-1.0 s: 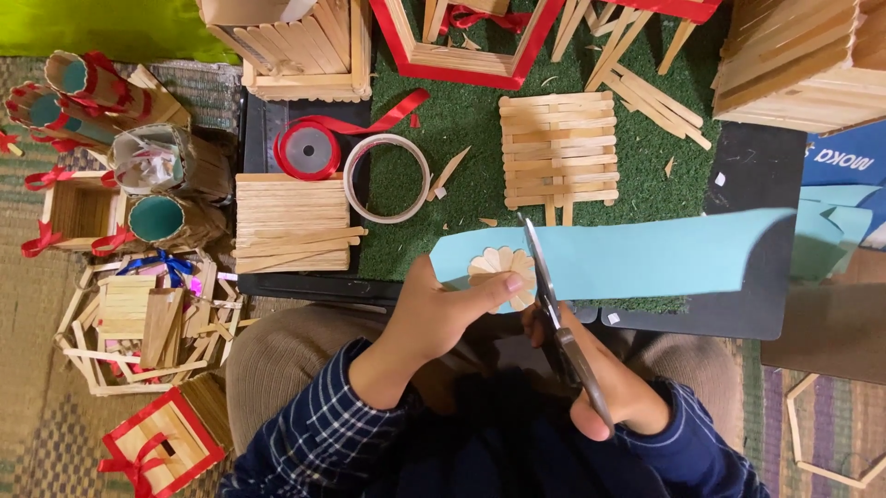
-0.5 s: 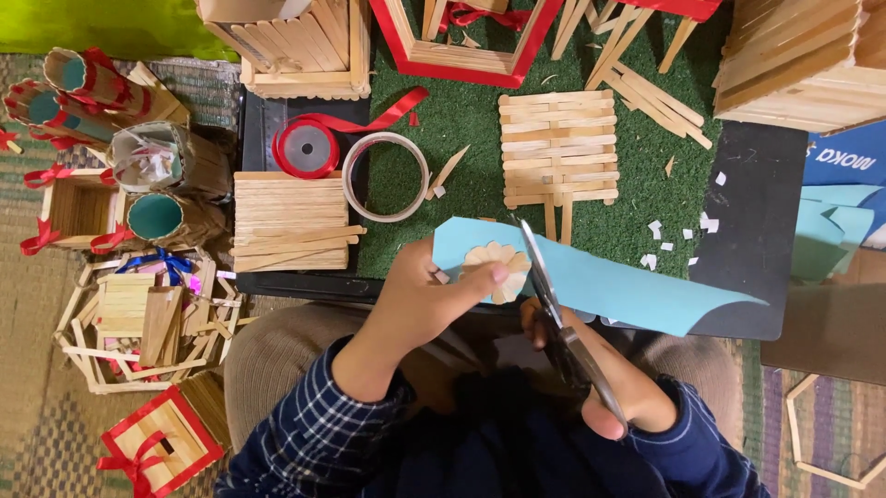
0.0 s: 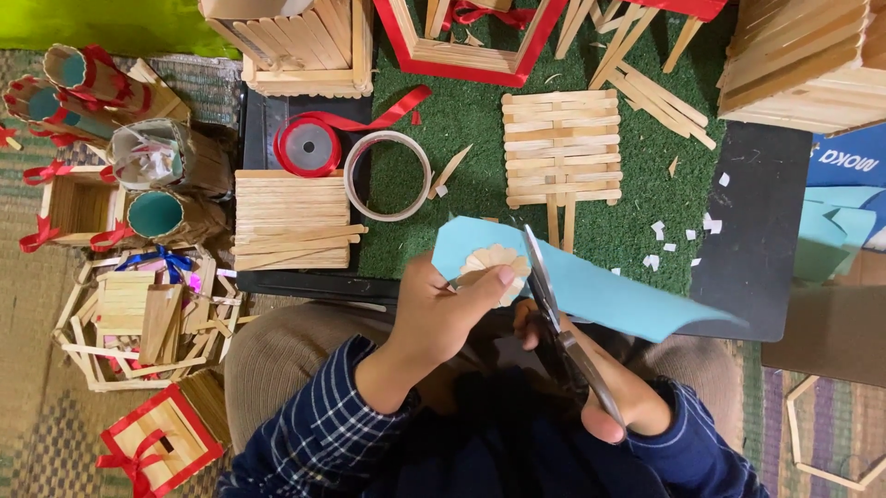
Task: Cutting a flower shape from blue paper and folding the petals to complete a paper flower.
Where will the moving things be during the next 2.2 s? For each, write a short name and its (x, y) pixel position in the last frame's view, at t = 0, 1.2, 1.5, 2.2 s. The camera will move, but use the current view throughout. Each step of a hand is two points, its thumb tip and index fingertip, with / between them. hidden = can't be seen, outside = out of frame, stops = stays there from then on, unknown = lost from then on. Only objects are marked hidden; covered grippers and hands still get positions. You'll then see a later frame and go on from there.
light blue paper strip: (581, 286) (591, 290) (599, 248) (616, 167)
small wooden flower template: (496, 274) (505, 271) (512, 231) (535, 146)
metal scissors: (561, 326) (559, 319) (571, 286) (585, 235)
left hand: (500, 281)/(509, 272) (511, 276)/(519, 272) (519, 236)/(509, 243) (571, 126)/(561, 163)
right hand: (636, 435)/(521, 337) (620, 435)/(519, 318) (623, 406)/(534, 282) (638, 374)/(535, 255)

